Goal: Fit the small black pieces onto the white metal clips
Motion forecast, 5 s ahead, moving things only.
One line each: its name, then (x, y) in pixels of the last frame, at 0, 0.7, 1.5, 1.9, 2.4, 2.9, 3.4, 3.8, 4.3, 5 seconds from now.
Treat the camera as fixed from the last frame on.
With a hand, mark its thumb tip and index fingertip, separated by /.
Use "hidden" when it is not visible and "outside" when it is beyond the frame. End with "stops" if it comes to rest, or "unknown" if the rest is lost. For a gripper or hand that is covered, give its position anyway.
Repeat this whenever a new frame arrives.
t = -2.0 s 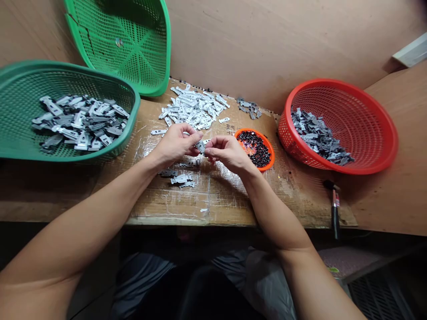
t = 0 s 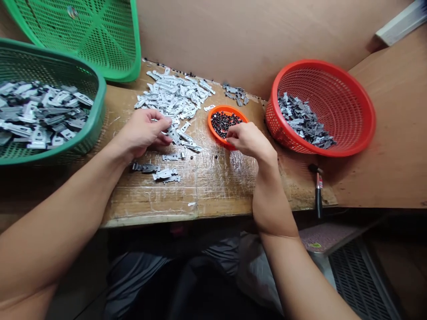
gray metal clip plate: (173, 136) (172, 136) (179, 143) (184, 148) (177, 143) (164, 131) (166, 131) (167, 129) (167, 128) (175, 137)
white metal clip: hidden hidden hidden hidden hidden hidden (198, 144) (204, 152) (199, 144) (177, 135)
left hand: (175, 124)/(165, 124) (178, 125)/(165, 124) (182, 131)/(174, 133) (182, 134)/(178, 136) (183, 133)/(171, 133) (168, 123)/(157, 120) (169, 122)/(161, 119) (169, 122)/(160, 118) (170, 121)/(161, 118) (177, 125)/(170, 124)
right hand: (227, 140)/(224, 142) (214, 132)/(208, 135) (177, 139)/(188, 141) (172, 137)/(184, 141) (220, 127)/(218, 129) (189, 149)/(190, 150) (198, 144)/(200, 148) (208, 141)/(214, 148) (208, 144)/(218, 152) (175, 130)/(185, 146)

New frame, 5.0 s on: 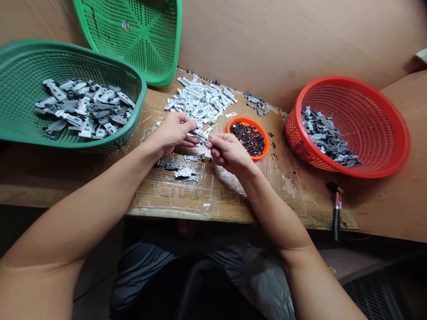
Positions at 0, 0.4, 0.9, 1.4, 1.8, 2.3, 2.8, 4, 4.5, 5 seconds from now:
left hand: (203, 127)/(196, 125) (202, 128)/(194, 126) (207, 133)/(194, 126) (204, 135)/(192, 128) (212, 141)/(203, 142) (214, 134)/(204, 137) (183, 116)/(187, 116) (206, 136)/(199, 135) (207, 136)/(200, 135) (203, 133)/(196, 131)
right hand: (204, 131)/(209, 147) (201, 132)/(206, 149) (198, 134)/(207, 151) (200, 139)/(205, 144) (200, 138)/(205, 147) (206, 136)/(211, 146) (234, 139)/(232, 140) (209, 151)/(208, 152) (210, 149)/(207, 151) (238, 141)/(234, 143)

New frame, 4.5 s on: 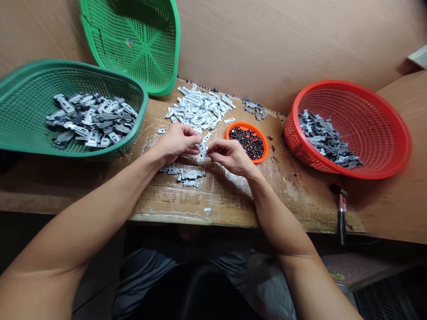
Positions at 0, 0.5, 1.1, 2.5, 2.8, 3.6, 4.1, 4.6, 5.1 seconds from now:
gray metal clip plate: (202, 149) (200, 146) (200, 146) (200, 146) (200, 147) (203, 151) (203, 153) (195, 142) (198, 144)
white metal clip: (213, 149) (213, 149) (213, 149) (213, 149) (213, 149) (213, 149) (211, 148) (208, 148) (207, 139)
left hand: (207, 142)/(200, 141) (203, 139)/(196, 137) (202, 138)/(196, 137) (205, 139)/(197, 138) (206, 140)/(197, 137) (207, 144)/(200, 142) (207, 144)/(201, 143) (195, 135)/(190, 133) (198, 137)/(191, 136)
right hand: (210, 154)/(207, 156) (238, 145)/(234, 147) (242, 146)/(239, 149) (243, 150)/(240, 153) (245, 153)/(242, 155) (207, 145)/(217, 146) (201, 143)/(210, 145) (210, 149)/(211, 155) (210, 144)/(212, 144)

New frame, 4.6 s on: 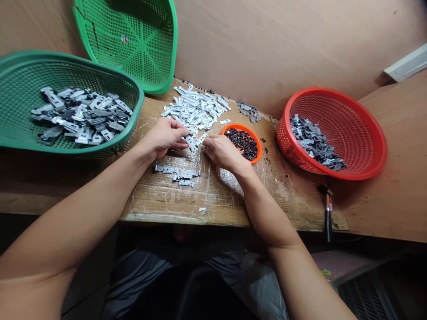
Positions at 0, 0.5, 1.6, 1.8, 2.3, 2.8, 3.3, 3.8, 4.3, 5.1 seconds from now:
gray metal clip plate: (191, 142) (193, 144) (189, 141) (191, 138) (204, 141) (205, 142) (208, 147) hidden hidden hidden
white metal clip: (204, 148) (203, 140) (192, 141) (194, 140) (205, 141) (206, 142) (209, 147) hidden hidden hidden
left hand: (191, 135)/(186, 133) (193, 138)/(187, 136) (193, 134)/(184, 133) (195, 132)/(189, 131) (205, 143)/(202, 149) (206, 143)/(196, 152) (208, 150)/(199, 157) (197, 131)/(196, 136) (189, 175)/(188, 170) (207, 145)/(201, 140)
right hand: (205, 150)/(206, 156) (206, 144)/(208, 144) (194, 151)/(190, 153) (199, 147)/(193, 149) (203, 144)/(204, 145) (204, 144)/(207, 149) (205, 147)/(213, 155) (219, 141)/(221, 149) (233, 148)/(229, 146) (218, 148)/(216, 149)

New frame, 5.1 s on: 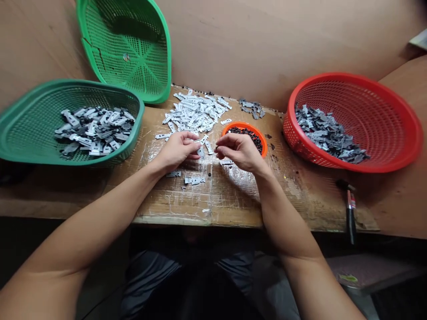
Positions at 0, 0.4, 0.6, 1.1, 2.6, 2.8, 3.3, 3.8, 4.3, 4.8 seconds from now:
white metal clip: (226, 162) (226, 162) (226, 162) (226, 162) (226, 162) (226, 162) (224, 160) (221, 158) (218, 156) (201, 145)
left hand: (206, 147)/(200, 142) (202, 145)/(196, 142) (202, 147)/(195, 145) (201, 147)/(194, 144) (199, 144)/(192, 144) (201, 147)/(196, 147) (202, 149)/(198, 150) (197, 143)/(190, 142) (193, 139)/(186, 138) (196, 141)/(190, 140)
right hand: (217, 149)/(215, 150) (201, 156)/(206, 159) (199, 160)/(203, 162) (203, 159)/(207, 160) (227, 145)/(225, 146) (208, 149)/(212, 149) (205, 150)/(204, 149) (223, 161)/(223, 167) (225, 157)/(230, 161) (204, 148)/(212, 152)

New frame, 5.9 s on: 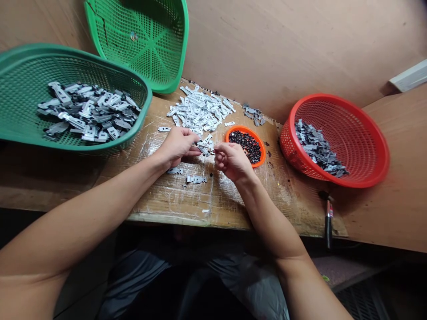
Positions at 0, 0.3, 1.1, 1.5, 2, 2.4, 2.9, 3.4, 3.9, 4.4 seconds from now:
gray metal clip plate: (196, 180) (196, 180) (196, 180) (196, 180) (196, 180) (196, 180) (196, 180) (199, 180) (210, 153) (208, 154)
left hand: (203, 141)/(197, 140) (203, 140)/(198, 139) (204, 139)/(197, 138) (208, 145)/(198, 138) (217, 144)/(206, 146) (210, 152)/(210, 149) (181, 114)/(180, 115) (190, 184)/(190, 176) (205, 160)/(197, 159) (202, 161)/(197, 158)
right hand: (212, 147)/(219, 153) (210, 146)/(217, 153) (202, 147)/(211, 157) (201, 148)/(207, 154) (205, 148)/(211, 156) (211, 147)/(213, 155) (237, 141)/(237, 146) (240, 148)/(236, 147) (240, 147)/(240, 149) (223, 162)/(226, 163)

